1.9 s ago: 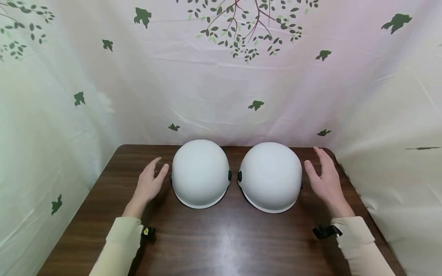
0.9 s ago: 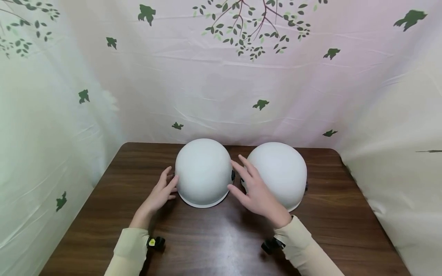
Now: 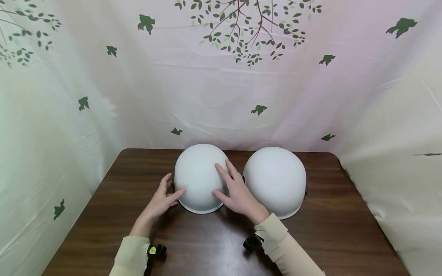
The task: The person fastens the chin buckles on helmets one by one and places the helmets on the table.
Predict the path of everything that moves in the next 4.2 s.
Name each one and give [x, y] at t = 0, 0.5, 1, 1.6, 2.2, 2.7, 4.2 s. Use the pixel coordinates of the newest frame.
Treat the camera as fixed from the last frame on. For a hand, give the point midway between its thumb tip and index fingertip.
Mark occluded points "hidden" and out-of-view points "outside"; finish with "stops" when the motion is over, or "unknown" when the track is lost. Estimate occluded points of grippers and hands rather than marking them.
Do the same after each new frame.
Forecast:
left hand: [178, 181] [181, 182] [182, 182] [180, 181] [179, 177] [182, 176] [193, 170]

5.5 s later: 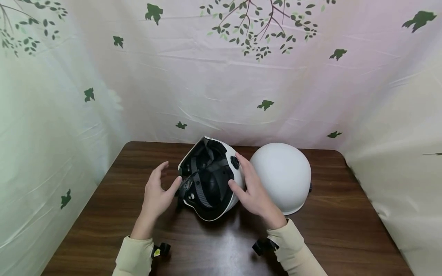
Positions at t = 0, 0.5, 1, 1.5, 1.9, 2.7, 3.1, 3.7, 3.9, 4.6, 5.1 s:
left hand: [176, 170] [177, 175] [174, 175] [176, 174] [169, 168] [168, 162] [170, 163] [178, 157] [182, 154] [181, 148] [176, 142]
right hand: [235, 167] [243, 168] [242, 171] [241, 176] [241, 177] [198, 177] [187, 178] [182, 183] [183, 184] [188, 191] [196, 177]

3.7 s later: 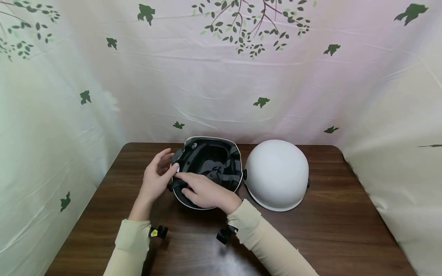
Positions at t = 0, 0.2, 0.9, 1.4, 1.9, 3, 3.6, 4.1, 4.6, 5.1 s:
left hand: [175, 157] [179, 153] [178, 148] [173, 142] [177, 142] [200, 159] [200, 156] [204, 158] stops
right hand: [180, 182] [180, 184] [185, 190] [193, 176] [204, 167] [212, 164] [214, 162] [215, 158] stops

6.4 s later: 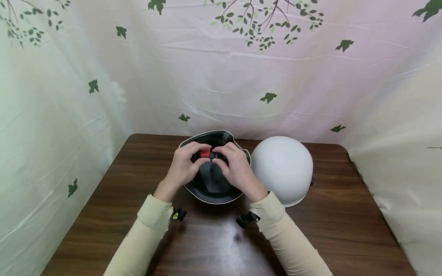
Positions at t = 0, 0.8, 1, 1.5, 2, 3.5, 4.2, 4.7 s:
left hand: [213, 154] [214, 155] [214, 155] [214, 156] [215, 157] [215, 159] [214, 179] [194, 169]
right hand: [215, 156] [214, 159] [214, 159] [214, 160] [214, 160] [216, 163] [230, 156] [237, 154]

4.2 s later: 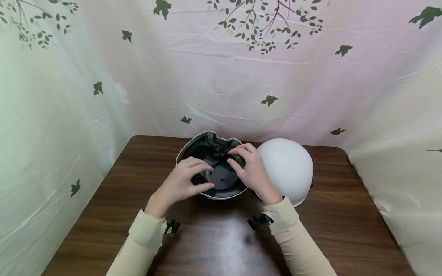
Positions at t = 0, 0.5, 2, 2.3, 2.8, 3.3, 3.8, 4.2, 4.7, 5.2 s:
white helmet: [214, 166] [213, 166] [206, 171] [210, 171] [215, 170] [224, 170] stops
left hand: [215, 179] [196, 170] [182, 164] [185, 169] [194, 177] [204, 182] [210, 162] [229, 165] stops
right hand: [232, 157] [238, 155] [240, 159] [238, 158] [236, 159] [242, 157] [241, 156] [239, 156] [237, 157] [235, 159]

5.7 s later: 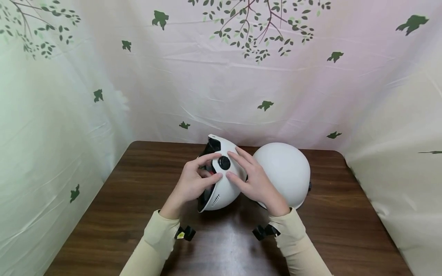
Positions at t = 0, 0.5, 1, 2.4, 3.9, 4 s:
white helmet: [221, 174] [221, 172] [218, 172] [212, 172] [209, 171] [207, 171]
left hand: [224, 166] [217, 163] [212, 162] [186, 158] [184, 162] [183, 163]

